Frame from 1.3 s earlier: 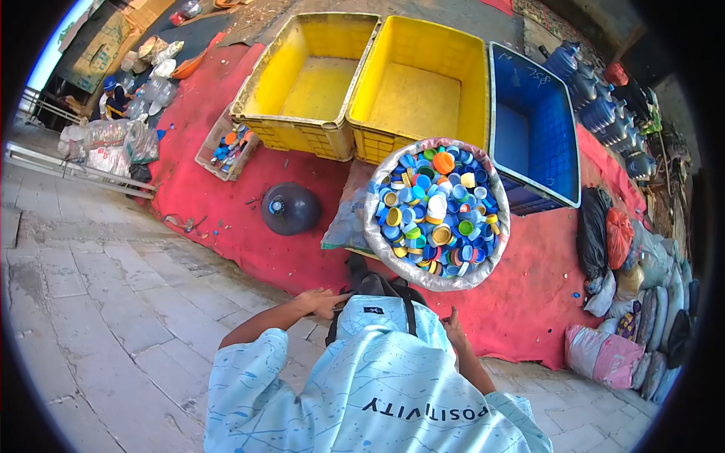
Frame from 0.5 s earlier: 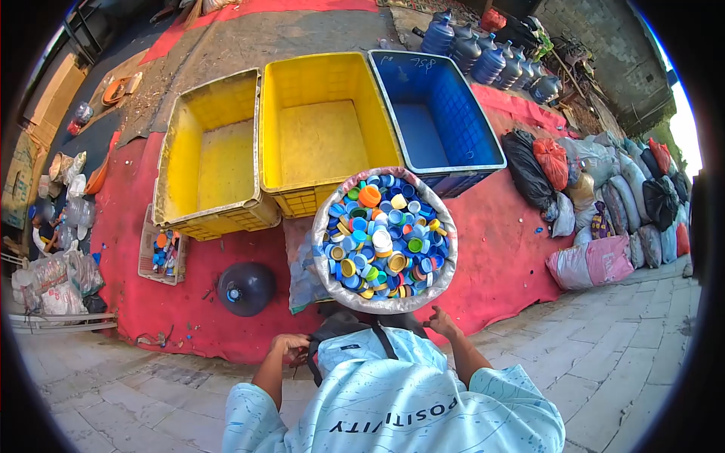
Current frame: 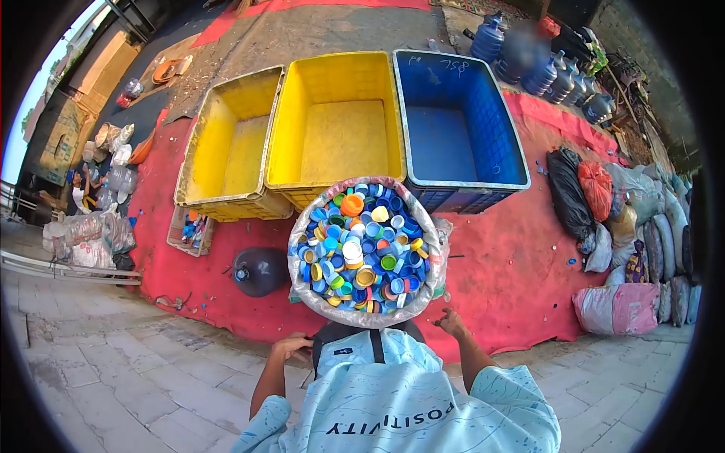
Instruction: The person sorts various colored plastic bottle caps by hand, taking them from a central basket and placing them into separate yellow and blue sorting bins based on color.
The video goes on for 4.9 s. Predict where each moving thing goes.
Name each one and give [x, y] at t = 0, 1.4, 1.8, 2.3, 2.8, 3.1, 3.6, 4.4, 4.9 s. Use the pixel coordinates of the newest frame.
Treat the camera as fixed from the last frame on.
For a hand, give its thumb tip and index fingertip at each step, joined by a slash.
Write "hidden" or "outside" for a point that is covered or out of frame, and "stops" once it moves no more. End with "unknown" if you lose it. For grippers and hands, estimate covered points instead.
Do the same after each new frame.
dark blue bottle cap: hidden hidden hidden hidden [410, 284] [400, 282] [408, 276] [420, 268] [427, 291]
dark blue bottle cap: hidden hidden hidden hidden hidden hidden hidden [408, 251] [425, 283]
left hand: [315, 345]/[316, 341] [268, 263]/[262, 263] [308, 266]/[299, 258] [337, 268]/[320, 249] [339, 269]/[320, 249] [340, 270]/[324, 251] [302, 271]/[307, 260] [369, 274]/[359, 259] [382, 263]/[374, 249]
right hand: [431, 324]/[445, 311] [407, 261]/[415, 247] [379, 257]/[393, 238] [382, 257]/[400, 232] [419, 275]/[410, 262] [404, 272]/[399, 263] [371, 260]/[372, 237] [419, 251]/[416, 235] [434, 282]/[428, 263]

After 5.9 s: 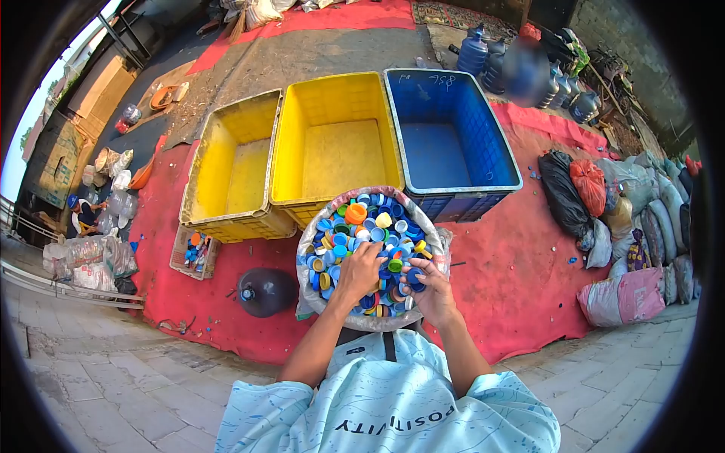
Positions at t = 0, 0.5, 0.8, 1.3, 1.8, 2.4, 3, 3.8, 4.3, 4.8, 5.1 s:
wide white cap: [356, 255] [356, 255] [356, 255] [356, 255] [356, 255] [356, 255] [356, 255] [346, 268] [340, 276] [316, 286] [304, 285]
dark blue bottle cap: [417, 284] [417, 273] [428, 265] [448, 175] [435, 159] stops
dark blue bottle cap: [413, 274] [414, 261] [426, 257] [447, 167] [422, 146] stops
dark blue bottle cap: hidden [371, 257] [393, 249] [433, 171] [431, 129] stops
left hand: [382, 259]/[381, 243] [371, 243]/[383, 237] [381, 237]/[397, 230] [429, 160]/[430, 160] [358, 194]/[362, 196] [336, 272]/[332, 273] [356, 281]/[342, 268] [373, 266]/[349, 254] [325, 270]/[350, 268] [303, 284]/[318, 279] [293, 284]/[305, 272]
right hand: [420, 276]/[414, 260] [416, 280]/[415, 249] [427, 268]/[425, 247] [450, 180]/[447, 172] [462, 224]/[464, 213] [366, 262]/[379, 247] [353, 260]/[370, 242] [416, 258]/[412, 261] [373, 241]/[381, 232] [355, 233]/[368, 222] [359, 235]/[375, 211]

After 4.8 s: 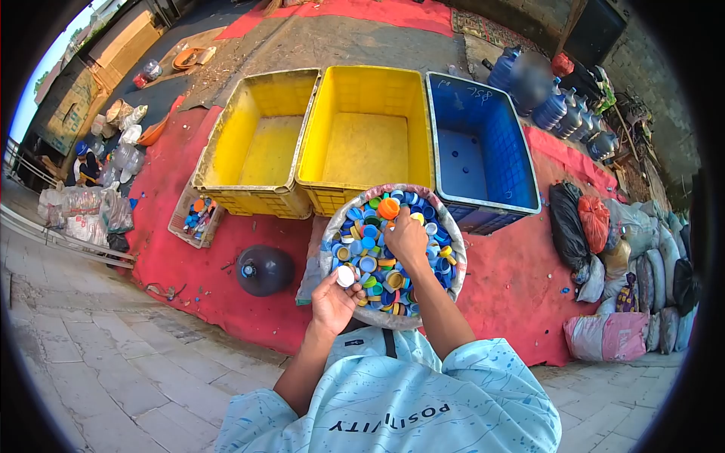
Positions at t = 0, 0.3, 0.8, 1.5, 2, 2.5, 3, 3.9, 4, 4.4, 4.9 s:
wide white cap: [344, 276] [332, 273] [324, 275] [359, 281] hidden hidden hidden [371, 167] [372, 154] [399, 157] [399, 157]
white bottle cap: hidden hidden [423, 263] [403, 270] [406, 281] [404, 287] [402, 286] [392, 168] [386, 152] [389, 163] [389, 163]
white bottle cap: hidden hidden [435, 249] [433, 269] [438, 274] [437, 275] [433, 273] [407, 158] [399, 143] [417, 136] [417, 136]
left hand: [333, 272]/[348, 269] [323, 271]/[336, 260] [339, 267]/[334, 267] [358, 266]/[360, 258] [354, 281]/[356, 265] [355, 283]/[356, 269] [362, 275]/[361, 270] [337, 148]/[370, 158] [328, 136]/[363, 146] [316, 175]/[336, 177] [332, 243]/[334, 260]
right hand: [389, 228]/[402, 219] [393, 230]/[412, 210] [437, 247]/[423, 239] [420, 275]/[408, 252] [423, 282]/[410, 260] [418, 286]/[407, 266] [414, 285]/[405, 264] [409, 166]/[401, 162] [411, 158]/[404, 155] [446, 205]/[444, 194] [447, 260]/[453, 250]

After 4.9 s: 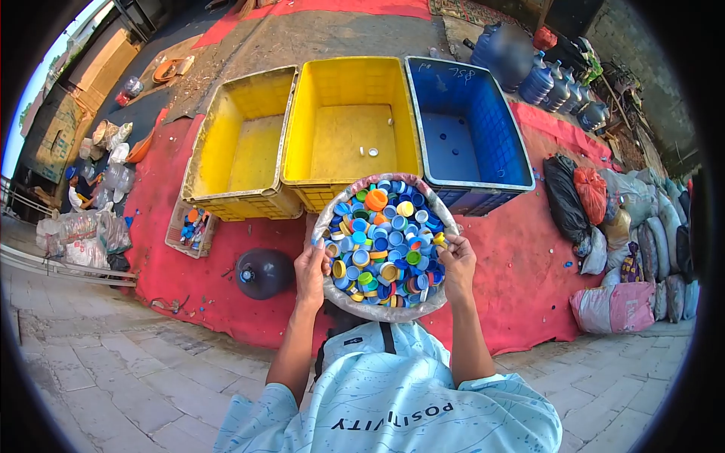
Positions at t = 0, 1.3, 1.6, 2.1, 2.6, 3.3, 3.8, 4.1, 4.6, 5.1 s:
large orange cap: [376, 199] [372, 199] [377, 197] [433, 231] [414, 257] [426, 246] [435, 239] [449, 266] [445, 286] [446, 286]
small red cap: hidden hidden hidden hidden [349, 228] [322, 253] hidden hidden hidden hidden
left hand: [319, 242]/[324, 259] [353, 265]/[347, 266] [341, 247]/[335, 239] [355, 230]/[356, 212] [349, 236]/[349, 220] [318, 244]/[317, 240] [384, 266]/[376, 258] [401, 253]/[403, 238] [402, 257]/[405, 243] [410, 245]/[409, 236]
right hand: [440, 248]/[445, 237] [377, 207]/[378, 193] [377, 208]/[381, 188] [450, 225]/[440, 217] [414, 233]/[412, 237] [378, 219]/[384, 211] [436, 216]/[423, 208] [462, 248]/[445, 238] [457, 268]/[441, 259] [454, 263]/[447, 265]

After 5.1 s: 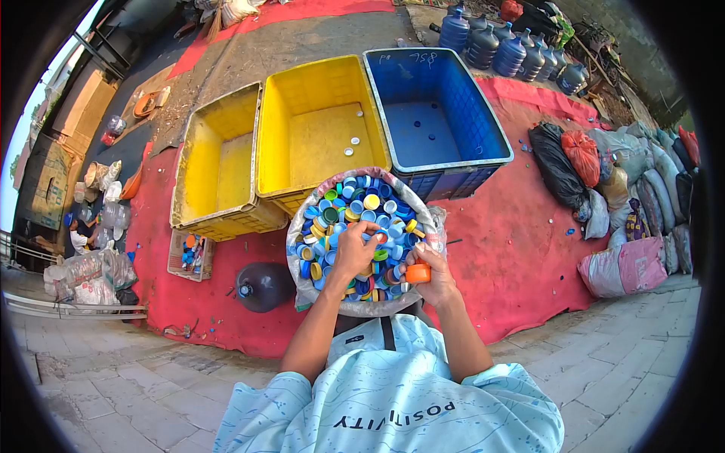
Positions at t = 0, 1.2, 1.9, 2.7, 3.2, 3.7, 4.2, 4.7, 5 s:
large orange cap: [418, 273] [376, 265] [358, 276] [369, 256] [368, 254] [377, 258] [367, 266] stops
small orange-red cap: [382, 238] [355, 250] [351, 253] stops
left hand: [379, 237]/[377, 228] [366, 256]/[351, 247] [354, 260]/[347, 248] [360, 261]/[350, 248] [360, 258]/[351, 245] [361, 255]/[345, 252] stops
right hand: [421, 248]/[415, 251] [373, 260]/[371, 243] [355, 266]/[354, 246] [360, 253]/[366, 244] [362, 251]/[368, 244] [365, 256]/[372, 247] [358, 258]/[363, 252] stops

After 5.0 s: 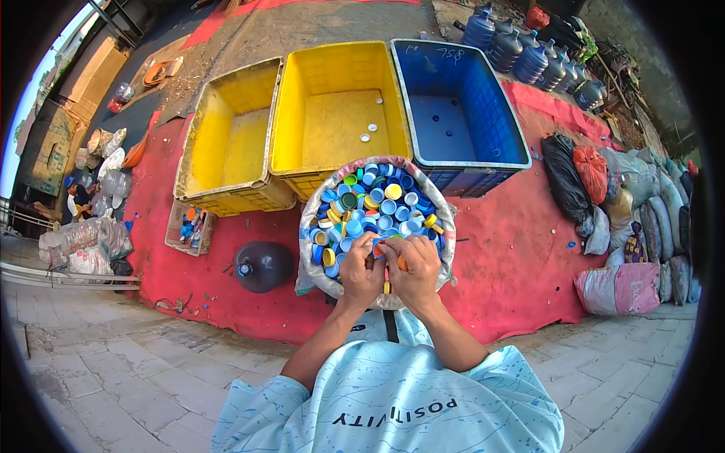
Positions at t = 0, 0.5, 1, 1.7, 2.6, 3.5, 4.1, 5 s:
large orange cap: [402, 263] [400, 256] [408, 257] [403, 262] [273, 164] [250, 118] stops
small red cap: hidden hidden hidden hidden [218, 189] [247, 161] hidden hidden
small orange-red cap: [378, 248] [381, 247] [381, 242] hidden [232, 182] hidden hidden hidden
left hand: [381, 249]/[371, 247] [385, 247]/[372, 244] [382, 247]/[370, 236] [380, 234]/[378, 234] [212, 181]/[234, 175] [257, 241]/[266, 252] [358, 232]/[339, 214] [361, 236]/[344, 214]
right hand: [386, 249]/[390, 245] [390, 246]/[396, 243] [382, 257]/[388, 243] [402, 230]/[394, 236] [246, 165]/[242, 165] [345, 284]/[345, 264] [422, 256]/[419, 252] [428, 243]/[429, 227]

